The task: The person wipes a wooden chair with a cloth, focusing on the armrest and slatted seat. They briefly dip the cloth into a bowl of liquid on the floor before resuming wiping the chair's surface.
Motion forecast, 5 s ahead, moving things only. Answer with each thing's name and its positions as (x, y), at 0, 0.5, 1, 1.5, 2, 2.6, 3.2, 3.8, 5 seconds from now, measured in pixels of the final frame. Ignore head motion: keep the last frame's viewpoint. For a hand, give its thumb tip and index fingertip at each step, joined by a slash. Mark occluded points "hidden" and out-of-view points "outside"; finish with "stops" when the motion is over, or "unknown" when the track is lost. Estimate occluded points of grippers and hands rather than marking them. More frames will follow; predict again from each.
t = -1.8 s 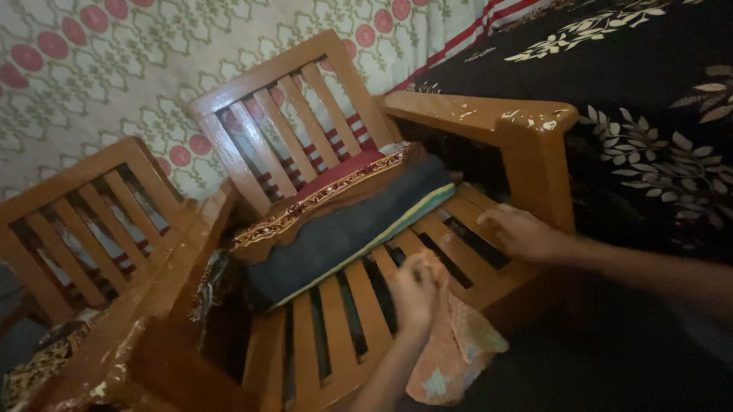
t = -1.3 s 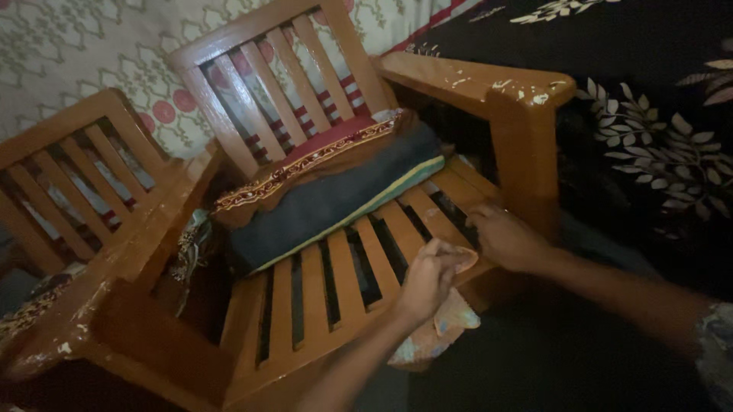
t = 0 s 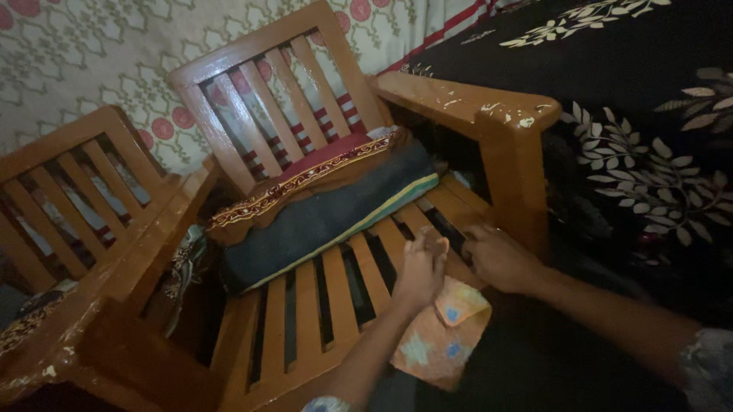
orange star-patterned cloth: (443, 330) (435, 334) (430, 337) (427, 336) (428, 333) (437, 335) (435, 343) (430, 333) (451, 319)
left hand: (443, 257)/(444, 250) (461, 270)/(446, 242) (452, 272)/(457, 255) (445, 272)/(451, 261) (448, 270)/(458, 257) (449, 271)/(452, 255) (454, 301)/(462, 281) (448, 277)/(452, 258) (461, 276)/(459, 255)
right hand: (473, 264)/(469, 260) (473, 263)/(463, 256) (477, 266)/(460, 250) (469, 267)/(459, 245) (476, 259)/(462, 246) (480, 263)/(469, 254) (480, 261)/(472, 251) (482, 259)/(469, 250) (485, 247)/(465, 234)

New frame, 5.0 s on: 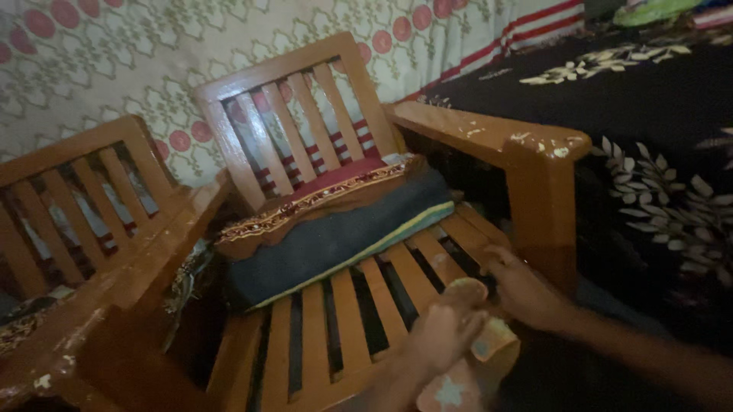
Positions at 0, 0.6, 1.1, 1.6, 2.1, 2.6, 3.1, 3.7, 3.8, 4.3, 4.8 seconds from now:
orange star-patterned cloth: (475, 357) (482, 352) (475, 336) (468, 323) (518, 304) (515, 333) (510, 325) (514, 326) (510, 324) (492, 304) (492, 315)
left hand: (487, 313)/(483, 291) (484, 312)/(490, 303) (453, 281)/(457, 283) (448, 264)/(456, 264) (417, 266)/(427, 264) (396, 243)/(403, 242) (405, 254)/(413, 253) stops
right hand: (505, 285)/(485, 270) (502, 288)/(481, 272) (506, 291)/(492, 261) (499, 281)/(494, 293) (520, 237)/(510, 258) (456, 286)/(450, 277) (449, 267)/(436, 263) (454, 269)/(437, 275) (455, 270)/(437, 275) (434, 259)/(432, 261) (436, 270)/(436, 274)

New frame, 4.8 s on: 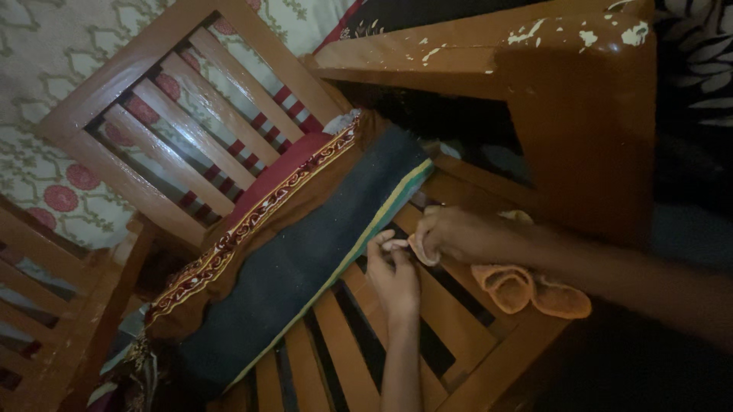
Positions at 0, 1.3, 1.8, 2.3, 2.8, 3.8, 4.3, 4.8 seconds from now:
orange star-patterned cloth: (515, 286) outside outside outside outside outside outside outside
left hand: (394, 245)/(394, 233) outside outside outside outside outside outside outside
right hand: (433, 248)/(435, 254) outside outside outside outside outside outside outside

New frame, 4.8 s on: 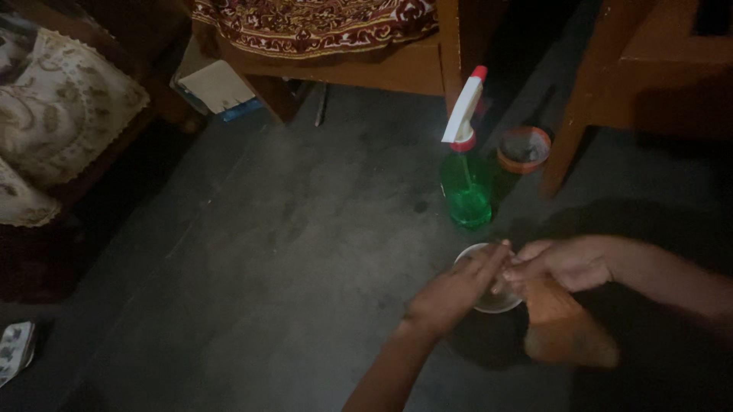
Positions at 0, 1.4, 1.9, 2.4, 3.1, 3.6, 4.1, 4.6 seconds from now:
orange star-patterned cloth: (559, 320) (585, 314) (581, 251) (566, 241) (681, 257) outside hidden hidden
left hand: (488, 289)/(497, 251) (506, 256)/(499, 246) (489, 285)/(486, 280) (481, 299)/(490, 288) (605, 214)/(580, 212) outside unknown
right hand: (506, 270)/(506, 279) (512, 262)/(519, 276) (518, 274)/(510, 264) (507, 277)/(503, 264) (601, 228)/(598, 211) outside unknown

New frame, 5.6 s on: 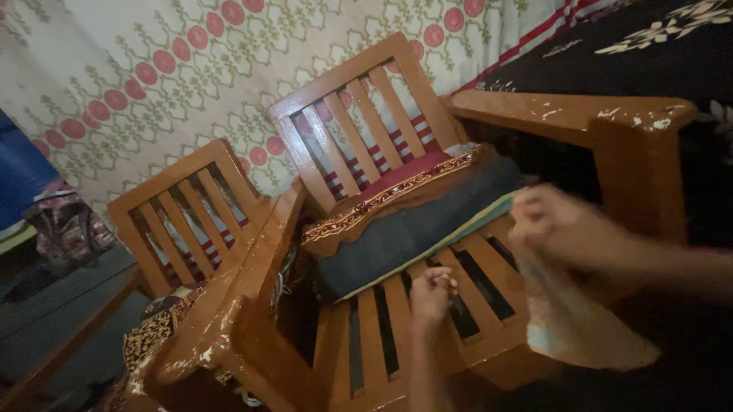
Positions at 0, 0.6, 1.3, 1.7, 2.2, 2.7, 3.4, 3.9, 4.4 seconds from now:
orange star-patterned cloth: (567, 307) (534, 300) (570, 329) (573, 327) (574, 331) (574, 384) (572, 358) (539, 381) (541, 360)
left hand: (443, 274)/(449, 273) (469, 279)/(466, 271) (462, 280)/(459, 278) (467, 282)/(463, 278) (466, 283)/(459, 277) (489, 279)/(469, 271) (489, 265)/(473, 265) (493, 270)/(475, 270) (497, 278)/(480, 271)
right hand: (526, 232)/(524, 216) (483, 267)/(473, 260) (525, 315)/(507, 315) (523, 320)/(507, 315) (524, 315)/(507, 311) (525, 343)/(501, 315) (524, 325)/(505, 299) (525, 341)/(505, 299) (526, 320)/(517, 299)

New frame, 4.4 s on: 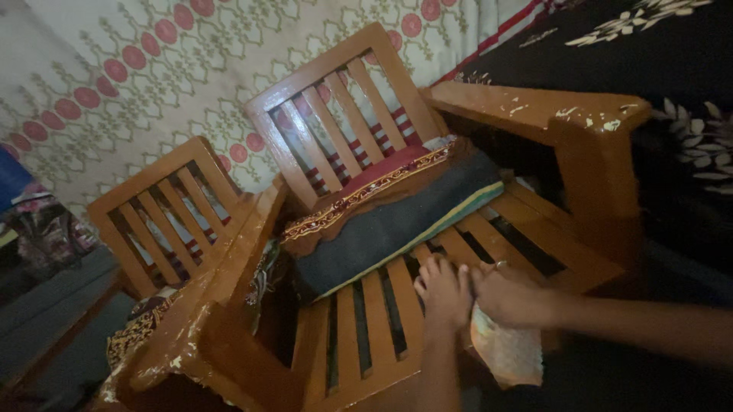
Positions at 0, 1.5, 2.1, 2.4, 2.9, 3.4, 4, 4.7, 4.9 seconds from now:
orange star-patterned cloth: (506, 343) (578, 390) (574, 377) (573, 383) (592, 379) (554, 337) (521, 322) (495, 299) (494, 298)
left hand: (464, 267)/(449, 260) (465, 284)/(456, 273) (467, 283)/(457, 271) (466, 282)/(455, 272) (466, 272)/(460, 268) (472, 296)/(446, 264) (440, 252)/(437, 251) (440, 250)/(438, 258) (439, 250)/(438, 257)
right hand: (492, 306)/(484, 286) (521, 338)/(499, 302) (492, 342)/(500, 293) (483, 347)/(498, 293) (497, 341)/(481, 288) (474, 293)/(466, 261) (461, 283)/(452, 249) (446, 249)/(447, 223) (438, 254)/(433, 235)

